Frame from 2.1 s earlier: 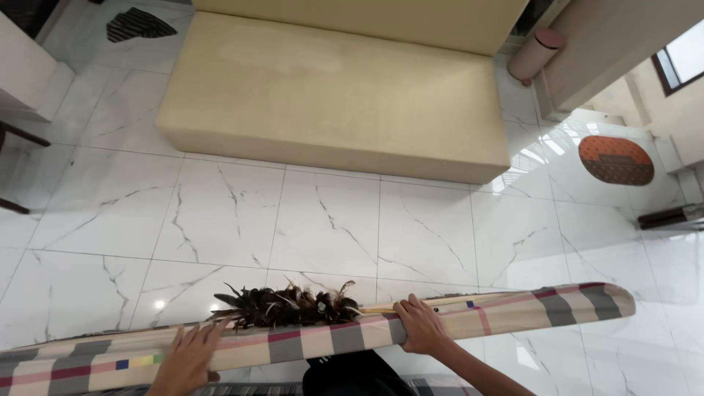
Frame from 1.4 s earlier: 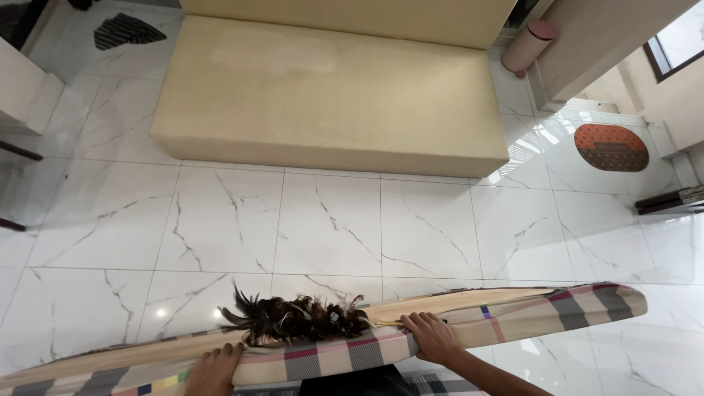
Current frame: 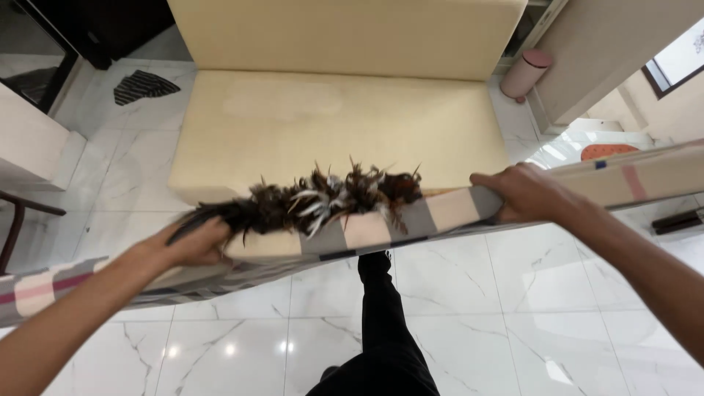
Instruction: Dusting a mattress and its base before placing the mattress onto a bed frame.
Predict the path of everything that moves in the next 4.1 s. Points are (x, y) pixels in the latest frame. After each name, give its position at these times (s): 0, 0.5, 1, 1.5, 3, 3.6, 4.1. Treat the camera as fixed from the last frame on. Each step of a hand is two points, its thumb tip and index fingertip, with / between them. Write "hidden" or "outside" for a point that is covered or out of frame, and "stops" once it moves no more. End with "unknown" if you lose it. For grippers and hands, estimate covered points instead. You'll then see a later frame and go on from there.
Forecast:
plaid-covered mattress: (336, 236) (350, 120) (354, 108) (363, 110) (349, 122) (333, 144) (348, 150)
feather duster: (341, 198) (361, 16) (392, 56) (391, 51) (422, 115) (406, 183) (429, 197)
left hand: (230, 268)/(233, 238) (258, 56)/(267, 42) (314, 54)/(318, 51) (318, 56)/(326, 50) (350, 37)/(343, 31) (334, 80)/(331, 72) (369, 226)/(364, 222)
right hand: (495, 215)/(473, 184) (485, 48)/(469, 21) (477, 66)/(462, 51) (458, 67)/(457, 51) (416, 153)/(414, 159) (402, 218)/(403, 222) (428, 233)/(426, 239)

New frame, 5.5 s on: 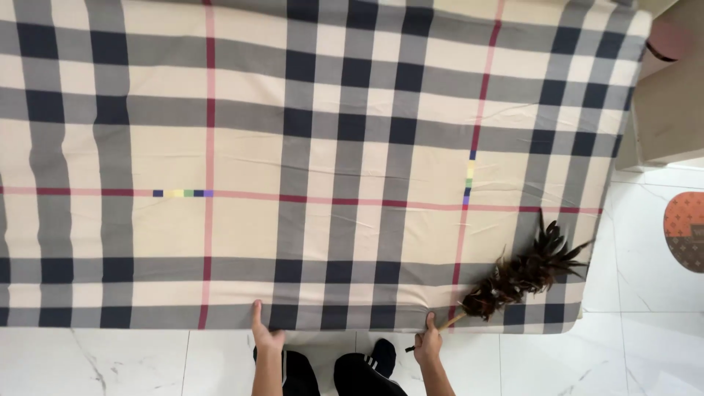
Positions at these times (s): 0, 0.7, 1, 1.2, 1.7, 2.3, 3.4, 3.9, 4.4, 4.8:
plaid-covered mattress: (236, 176) (253, 189) (257, 201) (260, 206) (238, 195) (265, 182) (241, 172) (235, 183) (223, 174) (223, 185)
feather duster: (508, 282) (492, 317) (498, 317) (509, 305) (479, 285) (250, 254) (52, 101) (59, 170) (53, 163) (51, 157)
left hand: (258, 299)/(265, 301) (252, 317)/(260, 317) (264, 333)/(265, 320) (264, 327)/(266, 327) (264, 322)/(261, 325) (77, 323)/(85, 319) outside outside outside outside
right hand: (433, 311)/(428, 320) (428, 353)/(422, 370) (432, 356)/(429, 373) (440, 344)/(433, 360) (415, 333)/(408, 345) (198, 308)/(191, 314) outside outside/(1, 252) outside outside

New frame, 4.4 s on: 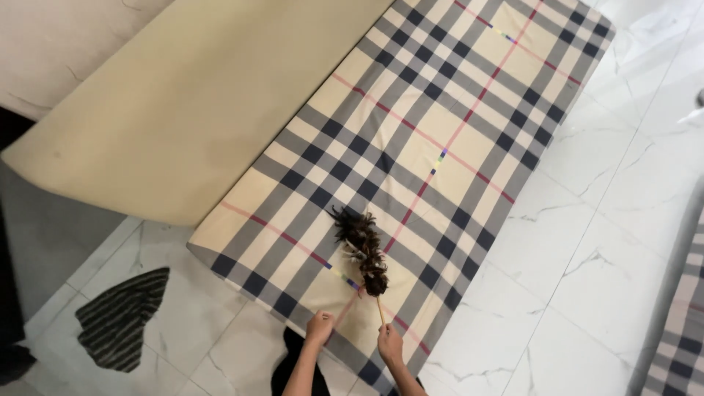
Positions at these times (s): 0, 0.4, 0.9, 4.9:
plaid-covered mattress: (435, 154) (446, 152) (441, 141) (471, 67)
feather duster: (366, 259) (367, 252) (363, 239) outside
left hand: (331, 313)/(329, 312) (301, 314)/(302, 316) (306, 310)/(307, 312) unknown
right hand: (382, 323)/(381, 327) (362, 316)/(361, 320) (364, 301)/(365, 305) outside

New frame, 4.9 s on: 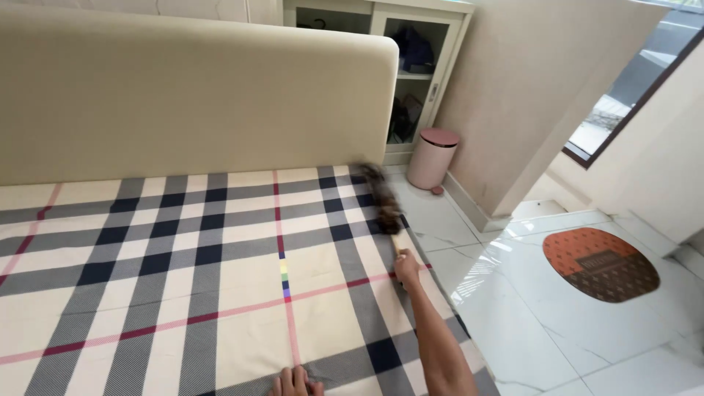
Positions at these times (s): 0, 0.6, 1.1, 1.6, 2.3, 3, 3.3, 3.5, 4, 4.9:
feather duster: (384, 209) (324, 304) (380, 336) (482, 319) (535, 372) (431, 317) (409, 278) outside (335, 280) (366, 214)
right hand: (392, 261)/(391, 251) (416, 350)/(409, 339) outside/(458, 395) outside outside outside/(470, 392) (442, 359)/(433, 351) (399, 389)/(382, 384) (421, 336)/(410, 328) (378, 269)/(375, 266)

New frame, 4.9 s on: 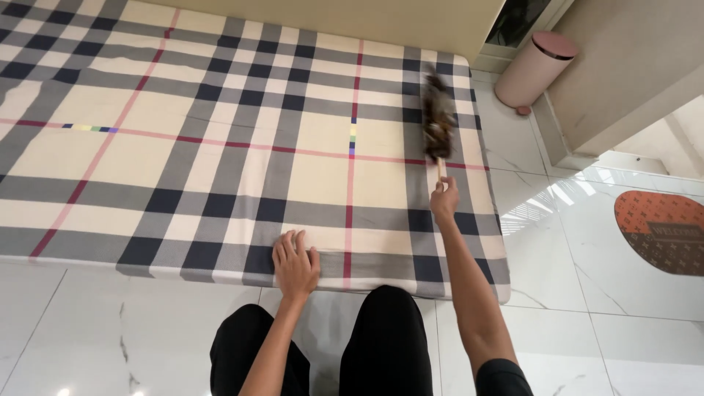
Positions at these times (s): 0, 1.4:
feather duster: (438, 126) (301, 124)
left hand: (313, 248)/(306, 232) (297, 248)/(299, 240)
right hand: (430, 183)/(428, 180) (347, 184)/(343, 183)

